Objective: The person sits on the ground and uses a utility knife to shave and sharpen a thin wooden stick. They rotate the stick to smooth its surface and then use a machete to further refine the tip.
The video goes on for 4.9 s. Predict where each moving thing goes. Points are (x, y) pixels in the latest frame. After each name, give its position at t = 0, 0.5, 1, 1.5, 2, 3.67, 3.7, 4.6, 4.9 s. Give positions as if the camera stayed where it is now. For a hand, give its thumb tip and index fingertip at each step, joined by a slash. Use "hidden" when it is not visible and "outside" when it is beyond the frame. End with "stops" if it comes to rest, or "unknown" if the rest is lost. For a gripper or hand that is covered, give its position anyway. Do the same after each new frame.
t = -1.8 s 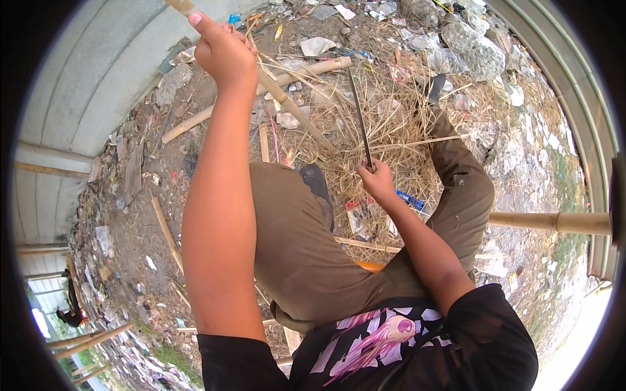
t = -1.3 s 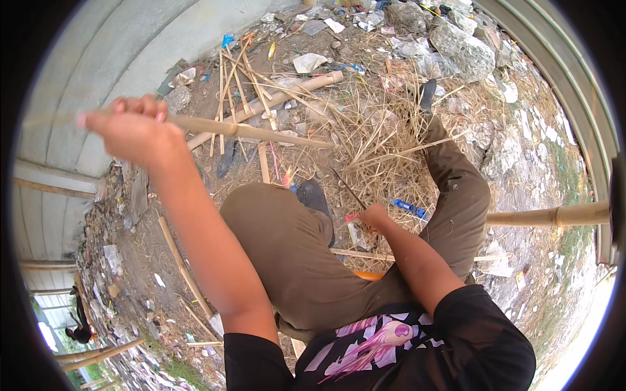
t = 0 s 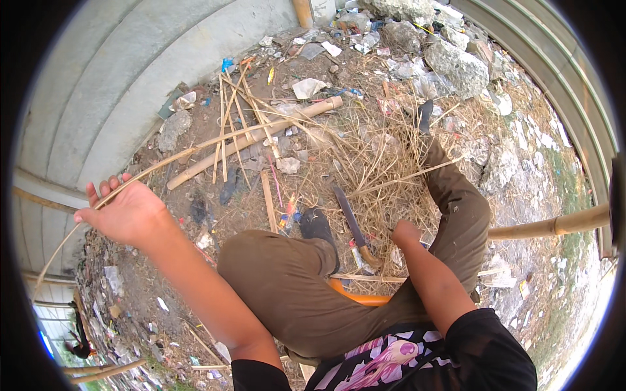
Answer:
long thin bamboo strip: (186, 152) (184, 171) (201, 226) (185, 293) (206, 342) (331, 274) (330, 274) (344, 322) (336, 324)
blue utility knife: (403, 221) (392, 208) (392, 196) (377, 214) (423, 223) (443, 219) (442, 218) (484, 222) (417, 245)
left hand: (74, 219)/(97, 192) (56, 228)/(84, 211) (81, 297)/(98, 290) (137, 377)/(148, 373) (145, 389)/(156, 383) (381, 234)/(374, 243) (380, 233)/(373, 244) (395, 210)/(405, 226) (386, 226)/(388, 241)
right hand: (397, 235)/(399, 229) (393, 199)/(400, 193) (383, 167)/(381, 174) (342, 159)/(328, 167) (369, 155)/(358, 154) (411, 170)/(403, 172) (411, 171)/(403, 174) (455, 198)/(447, 203) (400, 230)/(407, 228)

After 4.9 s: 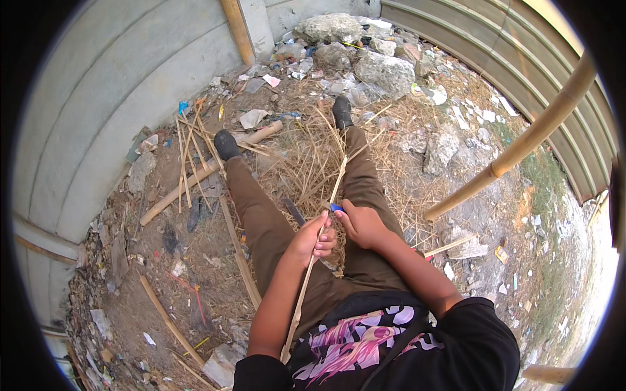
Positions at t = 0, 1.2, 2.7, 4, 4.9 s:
long thin bamboo strip: (298, 311) (300, 331) (345, 244) (331, 246) (309, 245)
blue utility knife: (338, 209) (368, 182) (372, 219) (375, 214) (344, 213)
left hand: (324, 212)/(328, 225) (314, 234)/(331, 245) (345, 237)/(344, 255) (359, 248)/(348, 231) (326, 233)/(317, 239)
right hand: (338, 214)/(347, 213) (367, 183)/(366, 194) (371, 191)/(376, 206) (352, 215)/(347, 203) (385, 204)/(378, 194)

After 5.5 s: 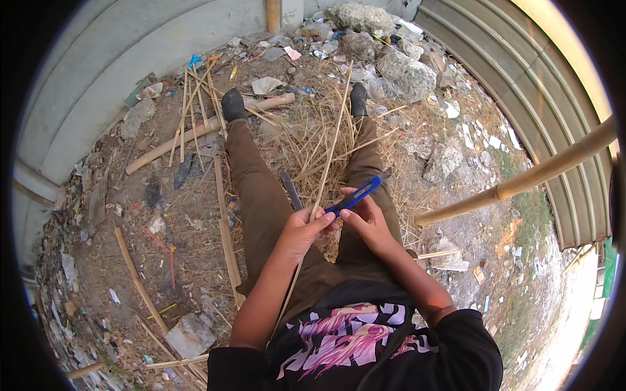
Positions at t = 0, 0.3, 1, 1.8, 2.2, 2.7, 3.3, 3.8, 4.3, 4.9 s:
long thin bamboo strip: (310, 223) (321, 238) (318, 234) (317, 227) (318, 227) (324, 247) (336, 236) (337, 243) (332, 233) (331, 241)
blue utility knife: (353, 197) (387, 180) (343, 223) (337, 229) (338, 226) (419, 182) (352, 233) (371, 201) (384, 127) (393, 133)
left hand: (330, 215)/(323, 219) (334, 218)/(339, 224) (316, 228)/(325, 232) (315, 223)/(321, 236) (315, 223)/(321, 236) (325, 240)/(330, 255) (329, 236)/(335, 254) (334, 239)/(340, 256) (325, 230)/(333, 249) (327, 237)/(333, 252)
right hand: (350, 208)/(344, 193) (373, 187)/(363, 186) (340, 230)/(349, 228) (337, 225)/(340, 238) (331, 235)/(346, 231) (415, 183)/(407, 199) (342, 241)/(367, 230) (360, 210)/(383, 205) (379, 131)/(398, 134) (392, 135)/(399, 139)

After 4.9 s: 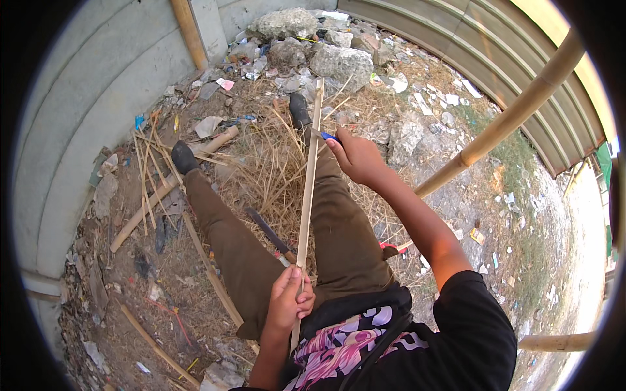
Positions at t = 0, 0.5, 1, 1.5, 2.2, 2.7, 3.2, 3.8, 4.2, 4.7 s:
long thin bamboo strip: (300, 271) (301, 271) (284, 268) (288, 259) (294, 262) (302, 262) (309, 267) (317, 272) (317, 273) (299, 260)
blue utility knife: (332, 139) (335, 109) (319, 196) (304, 245) (308, 218) (321, 174) (336, 148) (351, 117) (355, 109) (316, 244)
left hand: (295, 268)/(306, 281) (296, 266)/(305, 284) (278, 261)/(289, 276) (284, 259)/(296, 276) (294, 262)/(304, 281) (302, 263)/(307, 280) (311, 271)/(311, 282) (321, 276)/(318, 286) (323, 279)/(318, 286) (305, 269)/(301, 276)
right hand: (329, 142)/(341, 143) (331, 111)/(346, 118) (311, 192)/(317, 202) (296, 237)/(306, 240) (302, 205)/(311, 215) (319, 170)/(323, 180) (333, 150)/(338, 155) (347, 116)/(351, 115) (360, 115)/(365, 120) (308, 231)/(321, 233)

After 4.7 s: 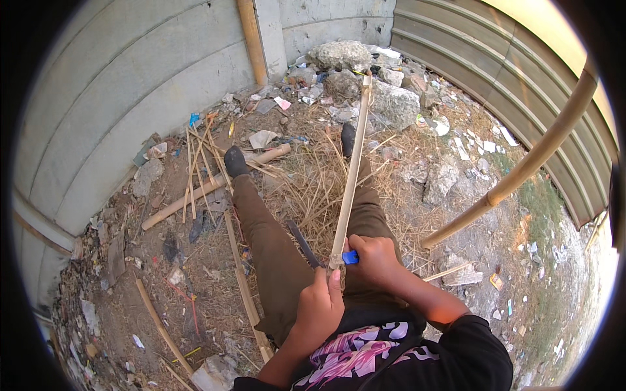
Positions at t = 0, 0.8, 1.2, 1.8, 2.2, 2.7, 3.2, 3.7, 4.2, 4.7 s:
long thin bamboo strip: (335, 266) (341, 275) (341, 277) (347, 277) (333, 261) (336, 264) (343, 260) (326, 246) (306, 247) (317, 248)
blue utility knife: (350, 257) (374, 188) (389, 150) (404, 127) (346, 258) (351, 259) (357, 237) (364, 227) (366, 234) (334, 237)
left hand: (339, 273)/(333, 281) (344, 279)/(340, 288) (345, 281)/(340, 291) (352, 282)/(346, 293) (335, 265)/(333, 281) (338, 269)/(339, 281) (347, 268)/(348, 272) (332, 251)/(334, 256) (312, 253)/(317, 254) (316, 252)/(329, 267)
right hand: (346, 244)/(356, 247) (372, 181)/(379, 188) (390, 153)/(396, 154) (405, 134)/(407, 138) (340, 251)/(349, 251) (344, 247)/(354, 249) (335, 229)/(334, 203) (334, 226)/(322, 177) (366, 244)/(329, 169) (323, 221)/(333, 227)

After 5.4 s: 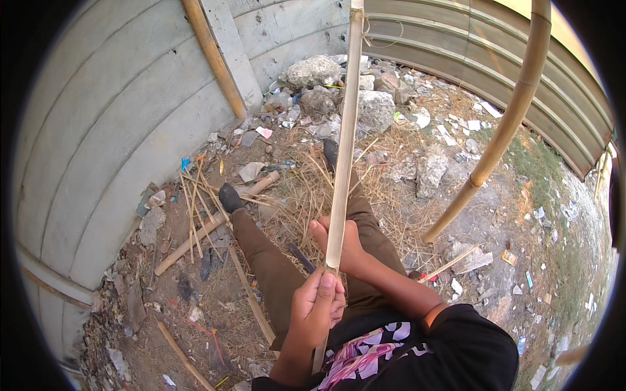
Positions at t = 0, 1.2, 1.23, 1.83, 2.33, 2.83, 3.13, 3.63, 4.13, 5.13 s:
long thin bamboo strip: (332, 269) (316, 267) (317, 269) (299, 270) (341, 277) (318, 259) (315, 267) (293, 191) (303, 242) (331, 275)
blue utility knife: hidden (330, 255) (332, 258) (314, 255) (366, 93) (364, 234) (333, 246) (314, 191) (319, 242) (352, 244)
left hand: (328, 274)/(340, 290) (310, 271)/(327, 287) (310, 272)/(327, 287) (291, 275)/(313, 290) (331, 280)/(344, 295) (319, 268)/(326, 268) (309, 280)/(315, 276) (185, 341)/(175, 320) (214, 351)/(216, 341) (328, 251)/(335, 268)
right hand: (311, 230)/(317, 235) (322, 231)/(332, 238) (323, 230)/(333, 238) (305, 214)/(315, 226) (361, 88)/(364, 111) (348, 217)/(337, 221) (314, 237)/(311, 249) (300, 178)/(298, 182) (301, 230)/(300, 240) (353, 247)/(363, 244)

